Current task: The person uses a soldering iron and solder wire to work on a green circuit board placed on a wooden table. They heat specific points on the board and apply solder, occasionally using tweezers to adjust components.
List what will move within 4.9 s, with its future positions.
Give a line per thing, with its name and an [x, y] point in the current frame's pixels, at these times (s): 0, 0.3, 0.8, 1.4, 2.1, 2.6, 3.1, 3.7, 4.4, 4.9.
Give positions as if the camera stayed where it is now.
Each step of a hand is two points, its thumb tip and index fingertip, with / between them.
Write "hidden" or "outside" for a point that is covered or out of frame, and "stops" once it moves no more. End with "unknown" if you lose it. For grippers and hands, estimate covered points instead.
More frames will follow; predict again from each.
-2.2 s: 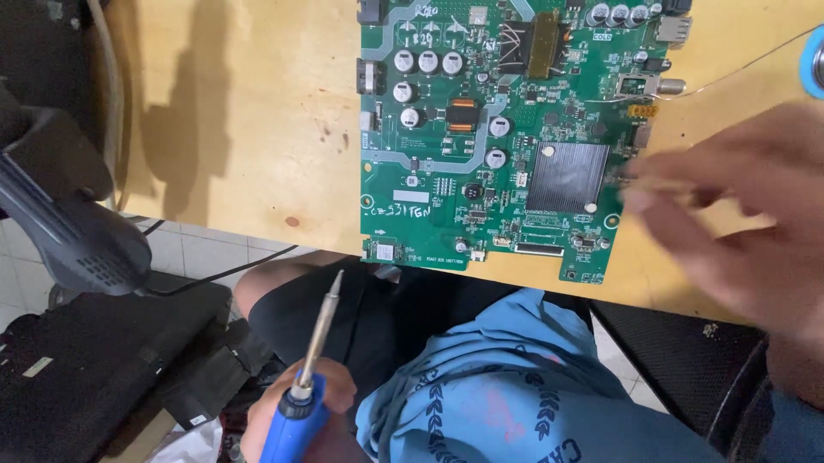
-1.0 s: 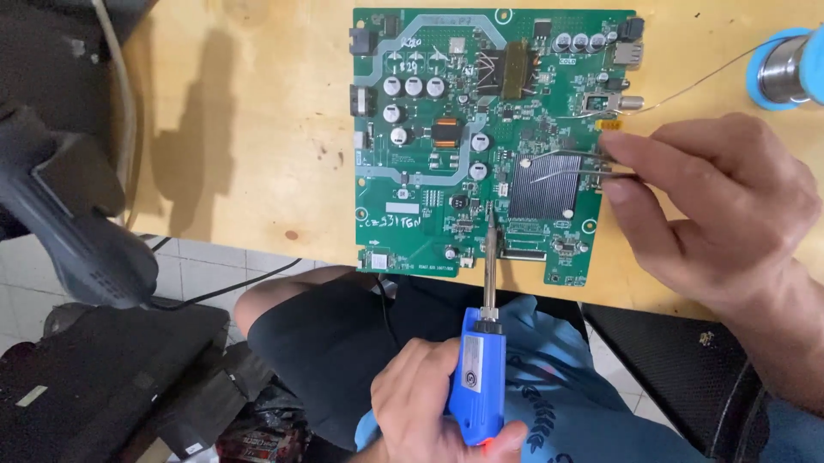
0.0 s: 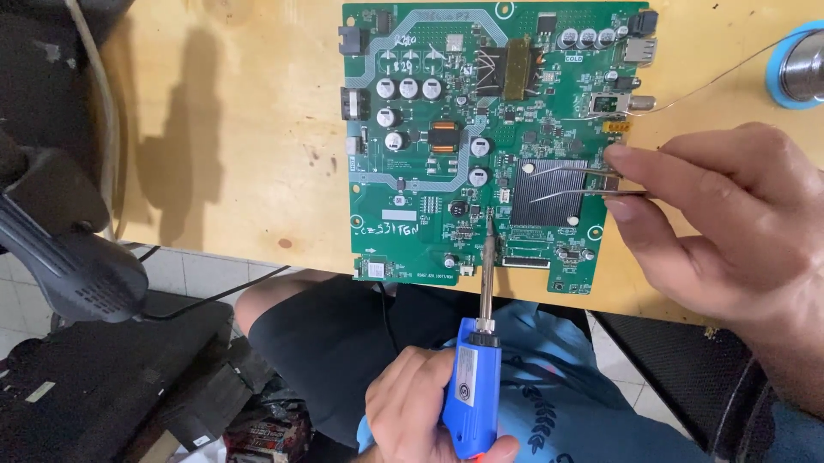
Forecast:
blue soldering iron: [476, 370] [485, 381] [299, 421] [307, 352] [291, 423] [299, 398] [297, 400] [296, 404] [297, 443] [381, 421]
curved metal tweezers: [595, 181] [593, 182] [643, 150] [718, 90] outside outside outside outside [580, 106] [540, 223]
left hand: [512, 442]/[469, 352] [509, 461]/[475, 368] outside/[301, 392] [278, 379]/[312, 337] [284, 444]/[309, 394] [298, 423]/[330, 394] [315, 422]/[332, 396] [314, 421]/[322, 391] [301, 439]/[323, 418] [375, 446]/[385, 397]
right hand: [622, 201]/[626, 161] [617, 203]/[623, 162] [665, 169]/[669, 126] [680, 93]/[693, 53] outside outside outside outside [633, 58]/[631, 53] [566, 235]/[559, 225]

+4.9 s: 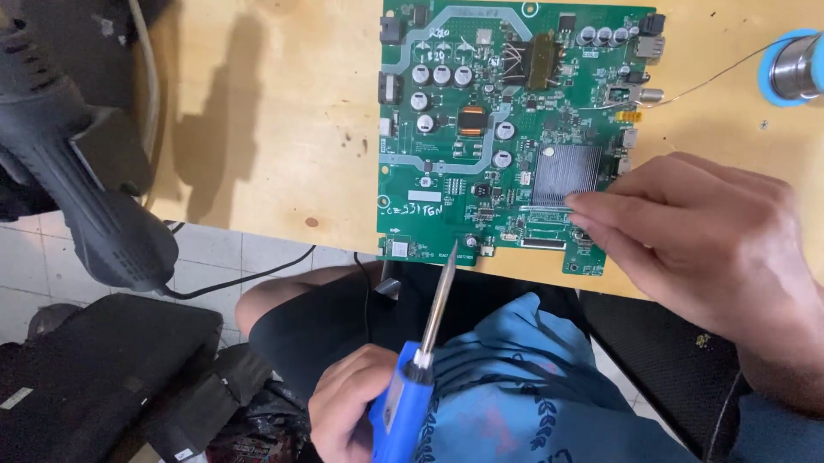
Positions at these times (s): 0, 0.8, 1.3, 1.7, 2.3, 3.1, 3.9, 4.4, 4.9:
blue soldering iron: [409, 392] [451, 340] [460, 334] [466, 328] stops
left hand: [408, 412]/[410, 372] [478, 401]/[440, 332] [487, 389]/[455, 327] [493, 383]/[459, 321] [496, 379]/[463, 320] [497, 378]/[464, 321] [495, 381]/[462, 322] stops
right hand: [583, 220]/[577, 210] [591, 221]/[583, 203] [588, 236]/[581, 208] [607, 271]/[583, 215] [600, 261]/[581, 211] [598, 263]/[580, 212] [597, 246]/[582, 204] [599, 254]/[582, 204] [598, 229]/[589, 197]

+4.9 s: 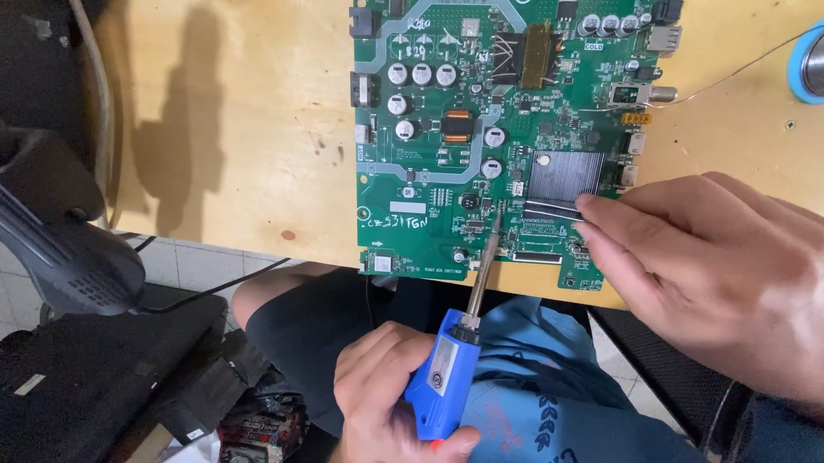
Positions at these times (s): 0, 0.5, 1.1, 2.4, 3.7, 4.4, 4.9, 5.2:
right hand: [598, 242]/[589, 208] [601, 261]/[585, 209] [598, 261]/[581, 215] [601, 261]/[584, 212] [610, 265]/[586, 211] [595, 247]/[586, 211] [588, 245]/[580, 212] [593, 250]/[579, 210]

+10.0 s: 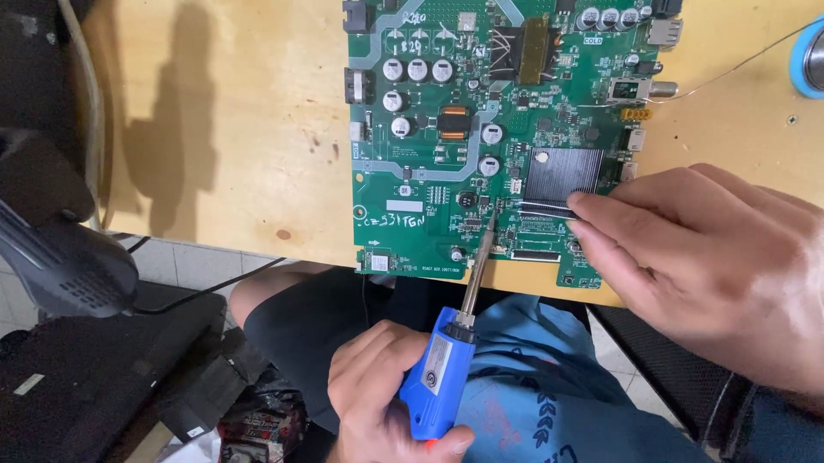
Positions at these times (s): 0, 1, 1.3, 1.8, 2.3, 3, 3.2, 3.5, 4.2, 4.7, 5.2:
blue soldering iron: [443, 359] [313, 422] [315, 398] [327, 398] [320, 417] [319, 421] [319, 419] [320, 418] [324, 417] [380, 424] [452, 392]
curved metal tweezers: [556, 208] outside outside outside outside outside outside outside outside [566, 204] [559, 216]
left hand: [470, 433]/[443, 345] [310, 431]/[337, 391] [351, 395]/[356, 380] [343, 409]/[354, 376] [312, 436]/[343, 386] [305, 444]/[340, 393] [305, 436]/[342, 392] [308, 434]/[340, 391] [320, 444]/[341, 388] [382, 412]/[388, 388] outside/[450, 372]
right hand: [594, 249]/[580, 206] [776, 23]/outside outside outside outside outside outside outside outside [606, 214]/[600, 221] [603, 236]/[577, 227]

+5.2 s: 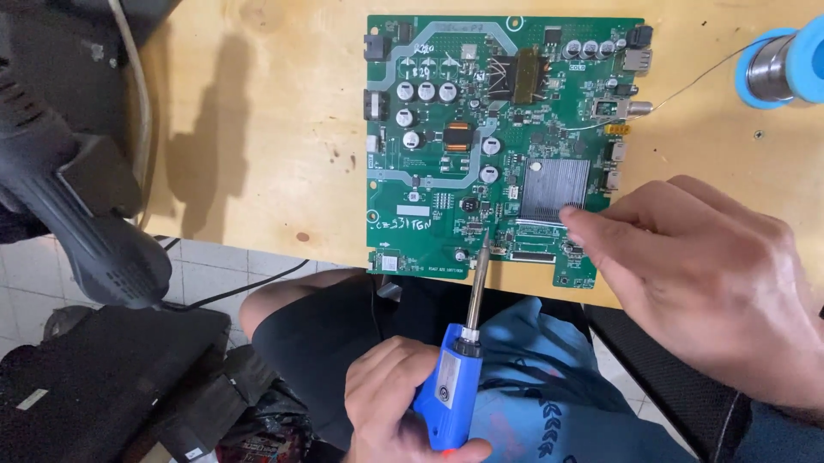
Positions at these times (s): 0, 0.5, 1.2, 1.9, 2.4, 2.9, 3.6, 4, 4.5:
blue soldering iron: [455, 376] [454, 368] [447, 368] [442, 385] [452, 368] [460, 356] [458, 355] stops
curved metal tweezers: [551, 221] [552, 221] [555, 216] [625, 129] [555, 212] [543, 217] stops
blue spool of solder wire: [785, 67] [785, 67] [785, 67] [785, 67] [745, 91] [736, 85] stops
left hand: [491, 451]/[453, 362] [490, 436]/[451, 354] [484, 436]/[449, 355] [476, 459]/[441, 366] [485, 438]/[449, 351] [493, 422]/[456, 343] [490, 419]/[453, 342] stops
right hand: [590, 239]/[567, 230] [593, 242]/[569, 226] [583, 248]/[575, 220] [622, 121]/[614, 112] [566, 197]/[557, 205] [553, 203]/[537, 206] stops

